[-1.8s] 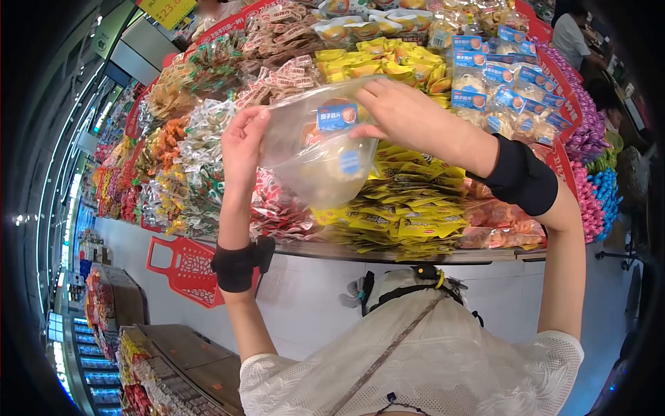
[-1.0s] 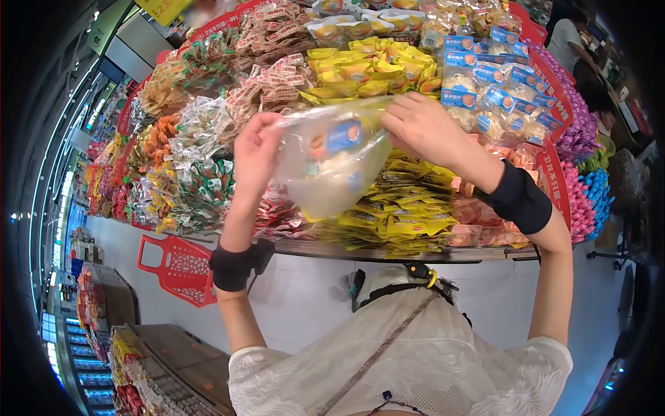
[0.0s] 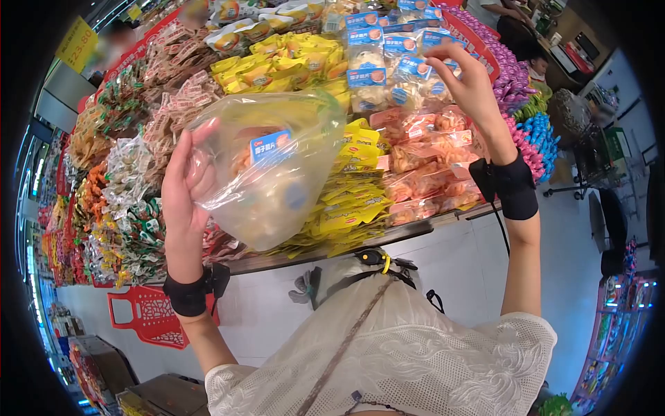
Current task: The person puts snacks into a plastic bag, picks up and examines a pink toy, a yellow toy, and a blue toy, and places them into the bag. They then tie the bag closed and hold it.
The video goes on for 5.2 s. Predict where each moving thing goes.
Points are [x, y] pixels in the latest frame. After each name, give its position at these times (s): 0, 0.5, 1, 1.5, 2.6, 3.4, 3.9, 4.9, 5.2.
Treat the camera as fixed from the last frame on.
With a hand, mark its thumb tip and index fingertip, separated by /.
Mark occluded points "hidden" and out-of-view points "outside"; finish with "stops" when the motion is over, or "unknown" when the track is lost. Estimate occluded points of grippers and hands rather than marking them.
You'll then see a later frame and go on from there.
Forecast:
clear plastic bag of snacks: [268, 168] [283, 156] [246, 204] [281, 294] [288, 366] [244, 266] [294, 255] [336, 311] [285, 292]
left hand: [183, 136]/[216, 122] [174, 133]/[214, 108] [164, 166]/[194, 139] [187, 252]/[194, 234] [233, 356]/[224, 333] [202, 261]/[195, 226] [225, 231]/[250, 225] [232, 277]/[269, 284] [172, 247]/[219, 257]
right hand: [433, 61]/[433, 54] [375, 179]/[373, 127] [297, 205]/[280, 166] [351, 285]/[332, 266] [341, 337]/[314, 327] [227, 204]/[206, 197] [353, 219]/[304, 198] [548, 137]/[544, 130] [539, 153]/[537, 142]

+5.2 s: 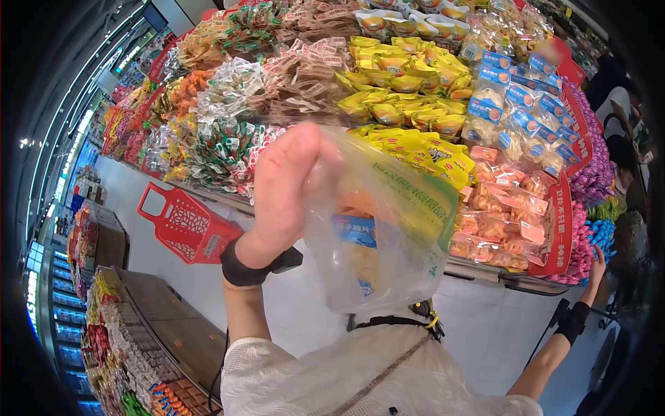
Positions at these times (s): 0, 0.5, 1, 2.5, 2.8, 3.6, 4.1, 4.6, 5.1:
clear plastic bag of snacks: [379, 220] [411, 113] [446, 117] [452, 116] [428, 112] [311, 89] [307, 126] [292, 137] [306, 134]
pink paddle-shaped toy: hidden hidden hidden [601, 216] [501, 189] [474, 196] [452, 190] [447, 186] [453, 178]
left hand: [307, 131]/[338, 165] [340, 29]/[365, 49] [391, 20]/[404, 31] [402, 28]/[415, 40] [352, 26]/[370, 36] [238, 33]/[251, 37] [284, 90]/[283, 95] [245, 123]/[247, 122] [246, 138]/[247, 131]
right hand: [593, 256]/[596, 244] [577, 260]/[579, 252] [576, 261]/[579, 252] [606, 218]/[609, 211] [514, 176]/[509, 172] [485, 175]/[476, 178] [466, 182]/[456, 171] [464, 178]/[447, 165] [470, 164]/[451, 156]

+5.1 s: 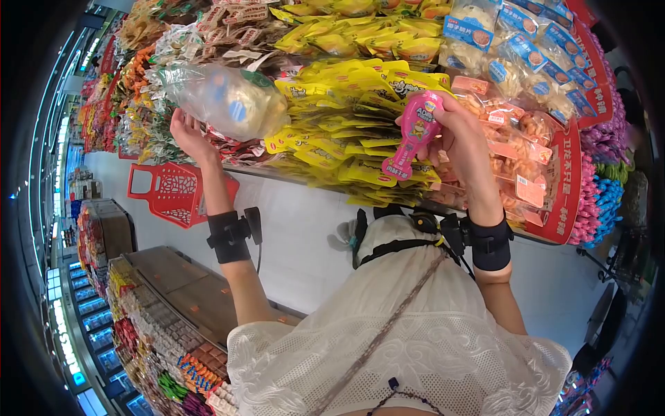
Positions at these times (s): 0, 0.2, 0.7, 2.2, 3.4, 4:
pink paddle-shaped toy: [416, 131] [420, 132] [416, 126] [402, 130] [394, 141] [393, 139]
left hand: [176, 120]/[179, 109] [180, 125]/[182, 115] [376, 178]/[385, 175] [360, 163]/[363, 152] [363, 184]/[363, 167] [361, 184]/[361, 164]
right hand: [440, 111]/[414, 99] [444, 112]/[417, 99] [444, 103]/[417, 91] [440, 118]/[417, 109] [430, 122]/[405, 118] [426, 123]/[403, 118]

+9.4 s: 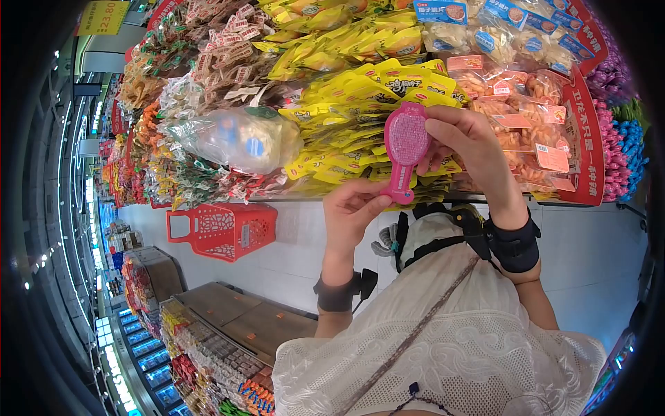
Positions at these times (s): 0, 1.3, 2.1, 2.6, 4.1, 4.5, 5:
pink paddle-shaped toy: [405, 147] [407, 143] [409, 144] [410, 134] [409, 147] stops
left hand: [387, 199]/[383, 182] [388, 199]/[385, 182] [389, 198]/[386, 182] [382, 176]/[372, 169] [397, 206]/[409, 207] stops
right hand: [430, 123]/[409, 123] [431, 121]/[411, 119] [434, 121]/[414, 121] [443, 105]/[413, 101] [434, 120]/[408, 112] stops

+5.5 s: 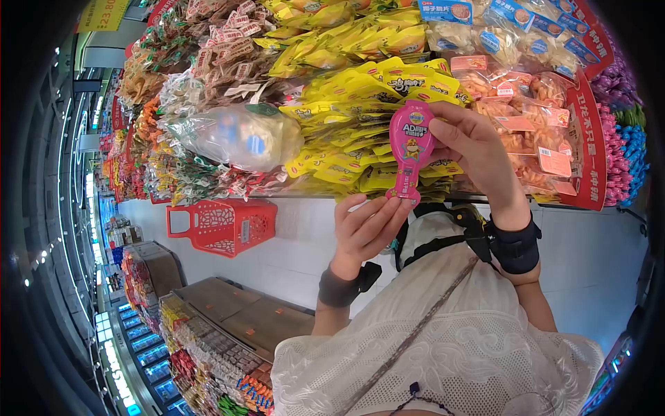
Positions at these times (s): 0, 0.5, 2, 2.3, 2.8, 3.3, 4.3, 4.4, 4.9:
clear plastic bag of snacks: [240, 136] [240, 136] [240, 136] [240, 136] [240, 136] [240, 136] [223, 152] [224, 152] [222, 161]
pink paddle-shaped toy: [412, 146] [411, 146] [386, 140] [366, 150] [366, 187] [178, 136] [223, 146] [225, 163] [211, 189]
left hand: [397, 206]/[408, 205] [397, 207]/[408, 206] [374, 168]/[366, 165] [362, 172]/[351, 167] [359, 211]/[354, 199] [205, 172]/[204, 170] [169, 171]/[176, 169] [172, 170]/[181, 169] [175, 187]/[185, 186]

